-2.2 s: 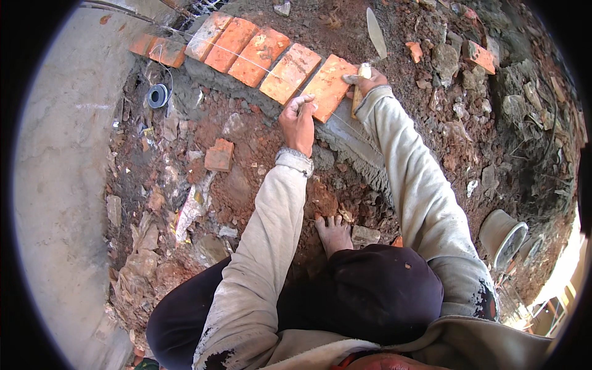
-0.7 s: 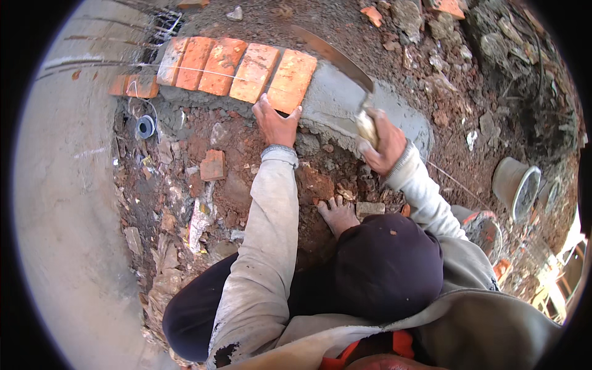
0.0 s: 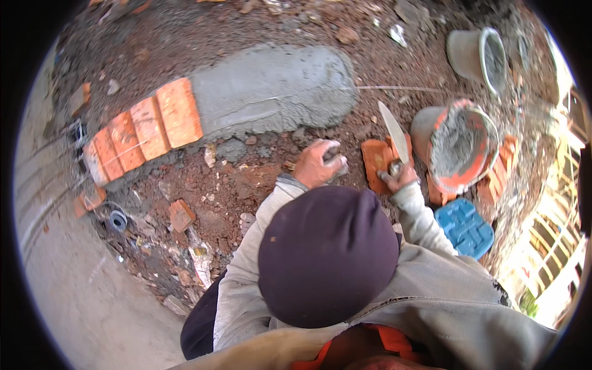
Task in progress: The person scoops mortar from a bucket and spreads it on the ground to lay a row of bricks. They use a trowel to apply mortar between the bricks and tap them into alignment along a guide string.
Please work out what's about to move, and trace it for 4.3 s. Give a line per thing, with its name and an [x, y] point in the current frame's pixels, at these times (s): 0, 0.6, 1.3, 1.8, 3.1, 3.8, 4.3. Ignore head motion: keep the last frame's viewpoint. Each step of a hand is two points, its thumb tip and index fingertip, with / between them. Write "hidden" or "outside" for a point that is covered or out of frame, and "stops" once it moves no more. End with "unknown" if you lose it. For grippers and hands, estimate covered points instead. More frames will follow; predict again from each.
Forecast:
steel trowel with wooden handle: [399, 146] [262, 10] [248, 45] outside [232, 92] [251, 92] [254, 88]
red-orange brick with yellow spot: [377, 165] [234, 60] [216, 99] stops
left hand: [342, 159]/[335, 147] [202, 112]/[209, 112] [236, 126]/[195, 128] [243, 120]/[207, 128] [243, 121]/[207, 129] [241, 121]/[204, 131] [240, 121]/[203, 132]
right hand: [383, 173]/[394, 165] [243, 51]/[252, 40] [240, 87]/[255, 78] [261, 29]/[273, 18] [269, 126]/[259, 104] [281, 130]/[275, 106] [283, 127]/[274, 104]

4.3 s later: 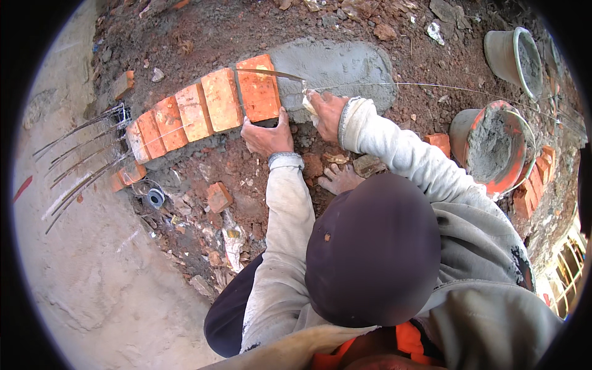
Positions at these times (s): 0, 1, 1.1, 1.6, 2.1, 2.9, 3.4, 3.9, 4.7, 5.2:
steel trowel with wooden handle: [296, 80] [364, 125] [350, 115] [275, 90] [437, 144] [316, 8] [290, 43] [345, 21] [343, 60] [321, 72]
plain red-orange brick: [438, 145] [438, 145] [438, 145] [438, 145] [438, 144] [306, 48] [282, 87] [284, 89] [285, 86] [289, 85]
left hand: [282, 112]/[246, 119] [282, 113]/[247, 121] [282, 113]/[246, 121] [283, 115]/[253, 117] [285, 120]/[261, 122] [294, 94]/[300, 96] [320, 115]/[287, 101] [326, 108]/[285, 109] [324, 109]/[291, 104] [321, 110]/[301, 101]
right hand: [323, 119]/[315, 96] [379, 166]/[379, 145] [369, 160]/[367, 138] [310, 123]/[300, 100] [426, 163]/[440, 155] [303, 55]/[336, 44] [282, 87]/[316, 72] [329, 74]/[350, 62] [368, 116]/[364, 83] [358, 115]/[347, 85]

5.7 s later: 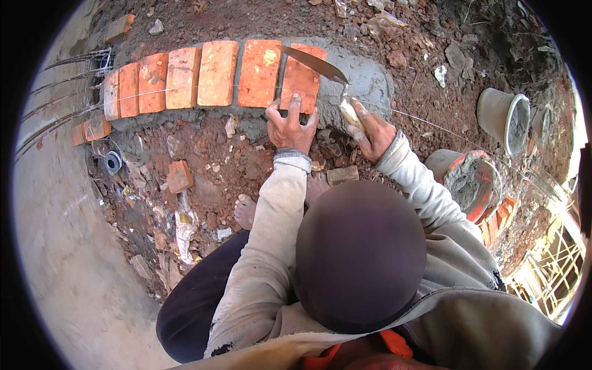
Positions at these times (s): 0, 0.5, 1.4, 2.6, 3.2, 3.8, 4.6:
steel trowel with wooden handle: [337, 77] [343, 79] [337, 82] [338, 76] [336, 76] [472, 149] [458, 199]
plain red-orange brick: [302, 79] [304, 79] [304, 78] [305, 77] [307, 77] [325, 68] [325, 68]
left hand: [313, 114]/[298, 99] [314, 114]/[298, 99] [310, 116]/[288, 98] [315, 114]/[292, 97] [314, 112]/[306, 97] [301, 105]/[292, 92] [196, 87]/[192, 77]
right hand: [355, 131]/[356, 101] [357, 134]/[360, 102] [352, 137]/[354, 107] [351, 136]/[355, 101] [350, 132]/[354, 99] [448, 200]/[451, 179] [457, 208]/[450, 208]

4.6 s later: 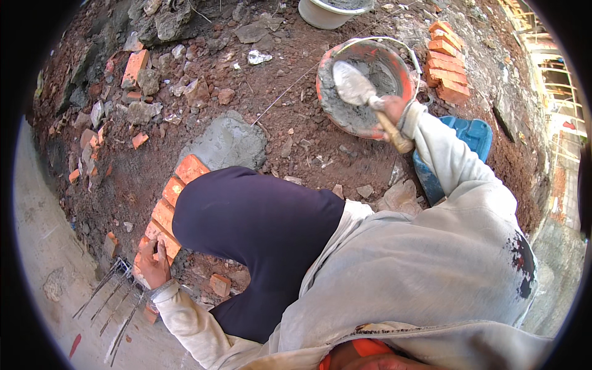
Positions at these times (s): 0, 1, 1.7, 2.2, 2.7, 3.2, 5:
steel trowel with wooden handle: [368, 97] [355, 103] [400, 97] [346, 102] [370, 104] [377, 111] [348, 65]
left hand: [159, 243]/[155, 240] [151, 241]/[147, 237] [143, 268]/[138, 262] [137, 259]/[132, 253] [135, 267]/[132, 260] [134, 285]/[127, 277] [212, 282]/[209, 281]
right hand: [373, 105]/[376, 109] [352, 95]/[350, 99] [405, 111]/[409, 104] [347, 105]/[346, 107] [385, 104]/[393, 103] [376, 120]/[380, 116] [378, 85]/[377, 83]

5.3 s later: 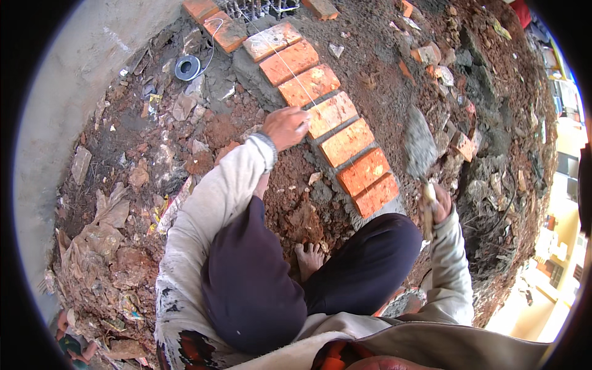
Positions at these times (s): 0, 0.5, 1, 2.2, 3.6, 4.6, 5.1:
steel trowel with wooden handle: [425, 168] [317, 43] [347, 26] [318, 36] [323, 33] [317, 15] [325, 23]
left hand: [305, 121]/[304, 116] [263, 55]/[257, 56] [269, 51]/[268, 57] [264, 40]/[269, 45] [267, 43]/[271, 47] [270, 60]/[263, 52] [273, 62]/[267, 53]
right hand: [432, 200]/[422, 197] [322, 77]/[329, 61] [365, 58]/[361, 47] [344, 37]/[333, 34] [354, 39]/[340, 32] [351, 19]/[341, 15] [353, 26]/[344, 25]

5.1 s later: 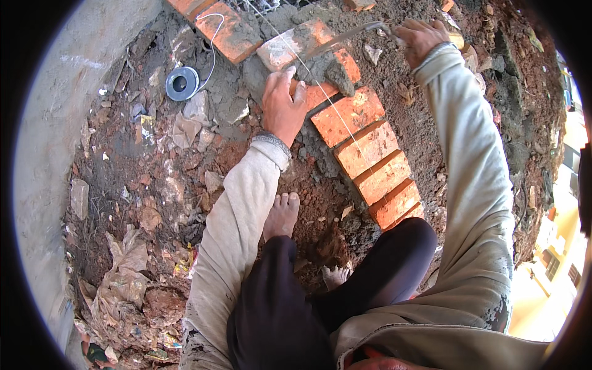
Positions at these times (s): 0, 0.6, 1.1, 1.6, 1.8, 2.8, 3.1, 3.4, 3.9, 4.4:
steel trowel with wooden handle: [366, 28] [366, 50] [386, 75] [382, 69] [385, 72] [385, 49] [383, 104] [360, 92] [341, 95] [336, 103]
left hand: [303, 84]/[292, 70] [312, 94]/[304, 77] [312, 118]/[303, 90] [321, 127]/[311, 94] [323, 125]/[319, 99] [328, 23]/[342, 29] [362, 36]/[340, 49] [362, 43]/[338, 52] [345, 45]/[326, 49] [343, 52]/[332, 47]
right hand: [404, 39]/[391, 34] [404, 69]/[397, 57] [418, 86]/[413, 77] [417, 79]/[410, 70] [419, 84]/[411, 72] [415, 67]/[411, 60] [392, 135]/[404, 130] [368, 124]/[379, 128] [334, 119]/[343, 131] [322, 129]/[327, 141]

